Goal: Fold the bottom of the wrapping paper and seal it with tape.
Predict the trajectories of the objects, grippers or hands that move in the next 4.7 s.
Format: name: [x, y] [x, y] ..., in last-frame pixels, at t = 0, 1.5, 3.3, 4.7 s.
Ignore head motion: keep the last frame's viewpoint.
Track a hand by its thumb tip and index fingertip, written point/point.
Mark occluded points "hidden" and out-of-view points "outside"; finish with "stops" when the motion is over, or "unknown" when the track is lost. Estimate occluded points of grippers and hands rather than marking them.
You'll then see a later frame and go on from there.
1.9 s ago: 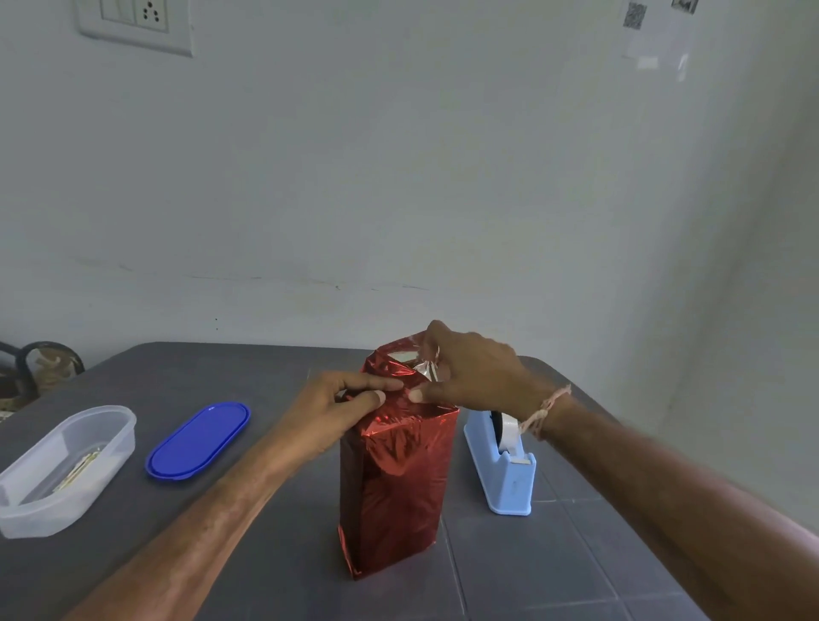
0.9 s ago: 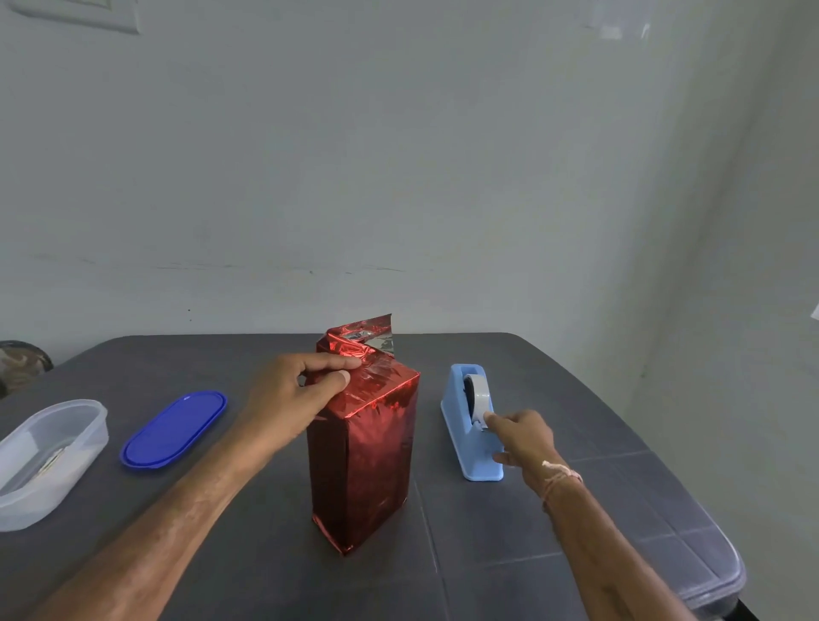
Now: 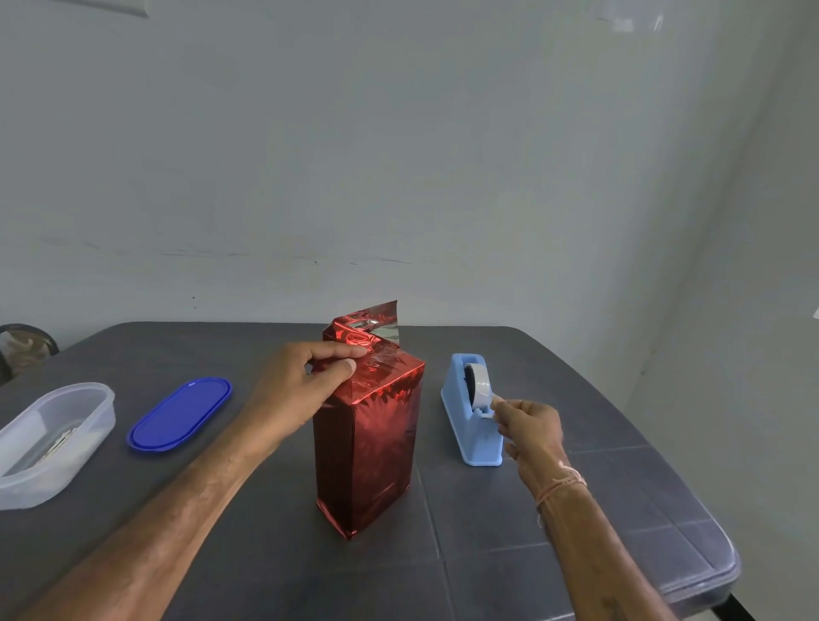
piece of clear tape: hidden [478, 382] [360, 378] hidden
left hand: [354, 358]/[366, 345] [353, 357]/[369, 346] [348, 360]/[367, 346] [352, 313]/[360, 320]
right hand: [496, 401]/[494, 410] [472, 390]/[467, 411] [364, 378]/[398, 370] [380, 333]/[377, 333]

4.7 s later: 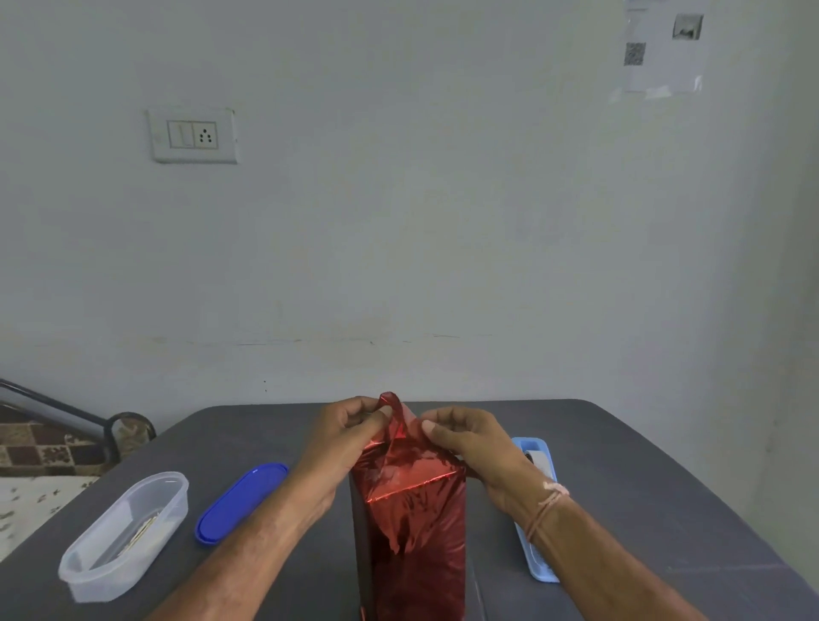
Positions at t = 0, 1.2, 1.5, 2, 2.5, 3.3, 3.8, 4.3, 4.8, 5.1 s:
red foil-wrapped box: [412, 528] [407, 545] [406, 547] [405, 543] [407, 543] [408, 551] [403, 562] stops
left hand: [391, 408]/[399, 414] [410, 451]/[401, 423] [410, 455]/[406, 431] [411, 447]/[405, 444] [411, 448]/[409, 448] [397, 481]/[411, 428] [398, 508]/[401, 443] [399, 507]/[396, 466] [399, 507]/[387, 475] [397, 507]/[386, 477]
right hand: [421, 427]/[419, 426] [407, 422]/[409, 429] [399, 405]/[402, 406] [400, 403]/[401, 407] [393, 404]/[398, 413] [405, 405]/[414, 416] [405, 451]/[418, 454] [410, 479]/[414, 483] [414, 491]/[420, 473] [414, 491]/[410, 462]

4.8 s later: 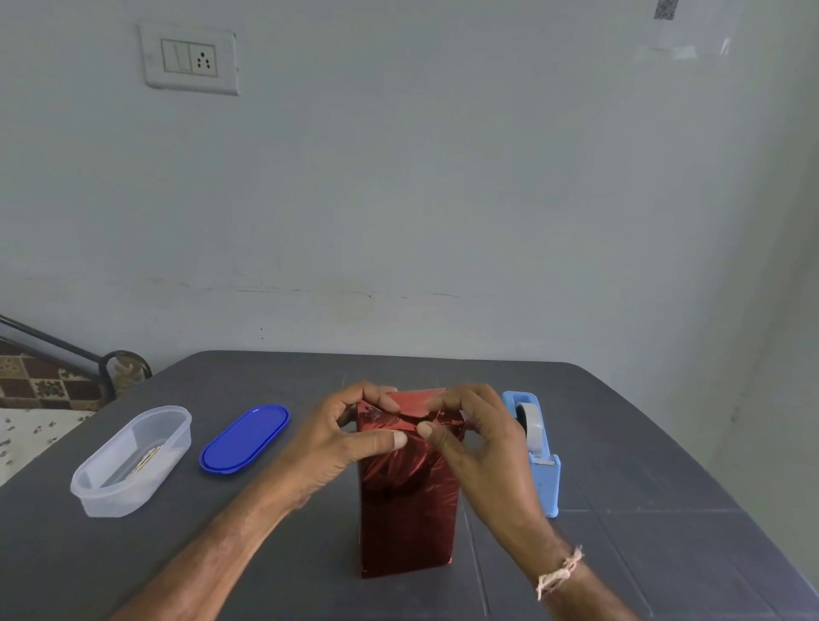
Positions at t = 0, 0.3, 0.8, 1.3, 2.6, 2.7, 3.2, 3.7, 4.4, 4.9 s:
piece of clear tape: hidden hidden hidden hidden hidden hidden hidden [548, 466] [545, 465] [428, 374]
left hand: [407, 439]/[396, 411] [405, 439]/[394, 413] [406, 383]/[398, 403] [413, 400]/[423, 379] [421, 399]/[424, 377] stops
right hand: [422, 425]/[429, 409] [422, 426]/[418, 399] [436, 413]/[429, 410] [433, 398]/[426, 396] [539, 449]/[552, 455] [543, 448]/[547, 452] [543, 452]/[549, 466] [543, 465]/[546, 478] [539, 460]/[545, 499] [417, 368]/[435, 377]

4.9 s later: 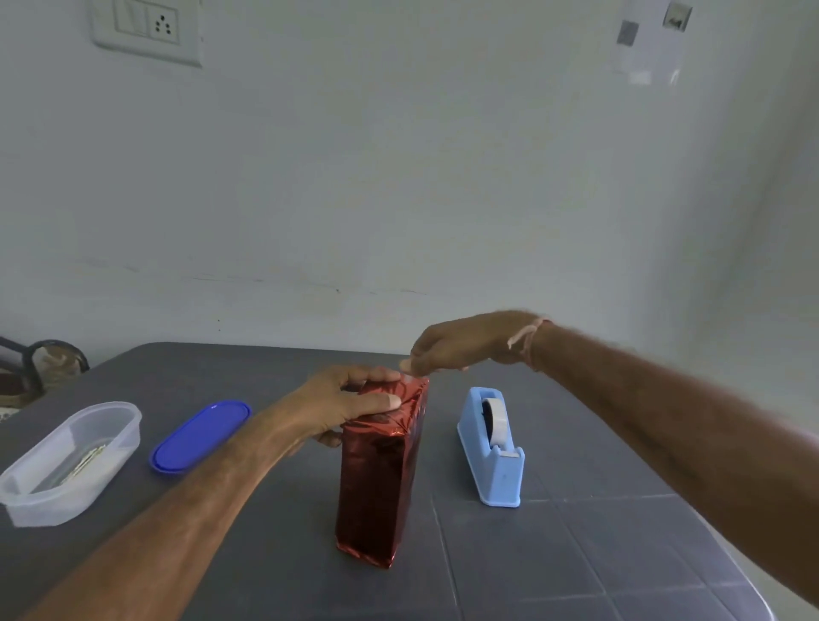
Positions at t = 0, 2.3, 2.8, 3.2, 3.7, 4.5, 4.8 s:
red foil-wrapped box: [380, 470] [381, 473] [377, 472] [372, 471] [372, 469] [403, 447] [392, 481]
piece of clear tape: [407, 370] [410, 403] [414, 398] [415, 411] [412, 413] hidden hidden
left hand: [400, 393]/[402, 373] [407, 397]/[409, 371] [402, 395]/[406, 370] [397, 393]/[400, 366] [400, 392]/[399, 367] [392, 455]/[387, 417] [380, 456]/[377, 459]
right hand: [397, 364]/[413, 373] [424, 400]/[439, 399] [409, 394]/[425, 414] [411, 408]/[419, 434] [418, 404]/[425, 422] [428, 446]/[454, 410] [415, 443]/[418, 436]

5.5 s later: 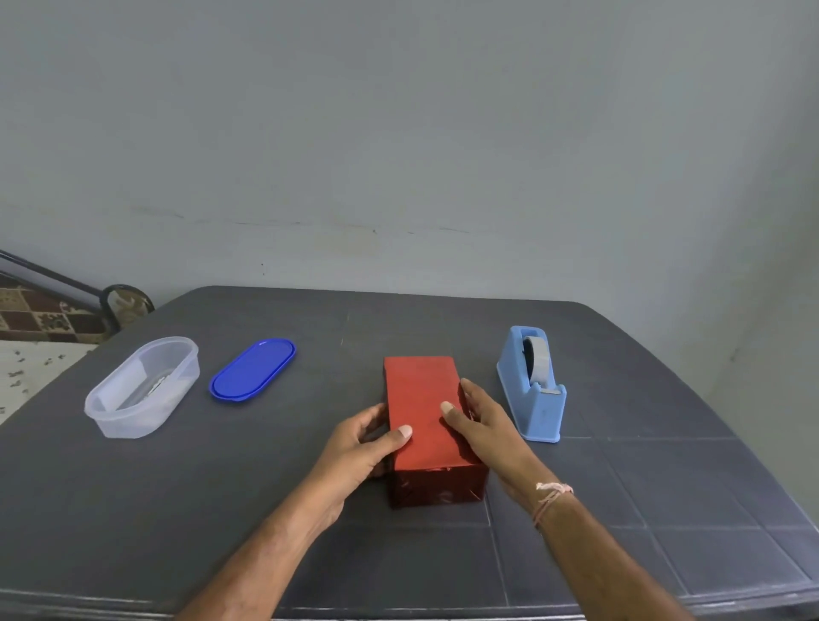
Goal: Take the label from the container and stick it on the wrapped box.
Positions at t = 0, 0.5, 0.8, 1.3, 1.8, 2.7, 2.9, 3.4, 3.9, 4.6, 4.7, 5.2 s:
clear plastic container: [143, 387] [143, 387] [139, 385] [143, 416] [134, 416] [120, 401] stops
floral gift label: hidden hidden [143, 388] [167, 420] [162, 415] [174, 367] [194, 387] [233, 407] [257, 416] [262, 424] [265, 425] [273, 441]
left hand: [411, 426]/[405, 401] [239, 366]/[218, 351] [109, 384]/[106, 386] [121, 428]/[112, 413] [122, 426]/[112, 415] [155, 380]/[155, 393] [176, 385]/[170, 392] [199, 392]/[209, 390] [225, 393]/[234, 392] [231, 391]/[247, 399] [236, 395]/[249, 405] [241, 414]/[250, 419]
right hand: [442, 406]/[450, 384] [292, 370]/[317, 333] [163, 369]/[186, 347] [177, 405]/[177, 385] [160, 386]/[163, 373] [190, 360]/[189, 353] [192, 377]/[196, 372] [215, 385]/[222, 384] [233, 387]/[233, 387] [244, 395]/[248, 392] [244, 396]/[252, 397] [247, 414]/[250, 410]

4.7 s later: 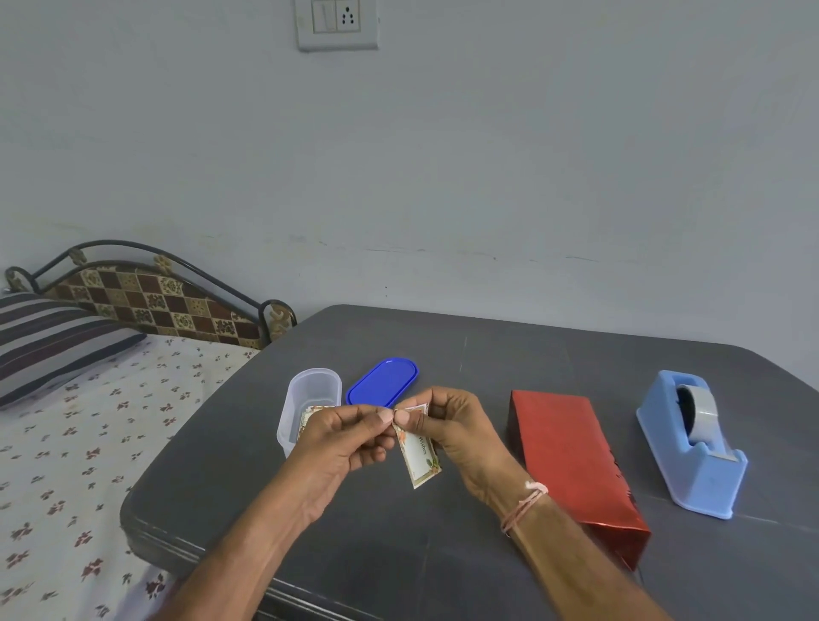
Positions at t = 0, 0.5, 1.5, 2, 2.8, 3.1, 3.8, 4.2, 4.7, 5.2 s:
floral gift label: [417, 448] [424, 464] [410, 463] [412, 465] [412, 462] [407, 466] [399, 463] [389, 473] [509, 407] [521, 388]
left hand: [389, 414]/[397, 424] [392, 432]/[398, 438] [377, 428]/[391, 433] [382, 434]/[389, 435] [377, 428]/[388, 433] [374, 436]/[383, 441] [371, 430]/[380, 445] [382, 436]/[391, 449] [419, 457]/[425, 462] [452, 418]/[452, 418]
right hand: [396, 416]/[399, 417] [398, 433]/[398, 429] [399, 431]/[393, 424] [398, 432]/[394, 425] [398, 430]/[387, 408] [392, 432]/[380, 415] [383, 440]/[375, 419] [400, 428]/[399, 427] [531, 376]/[531, 378] [549, 395]/[545, 394]

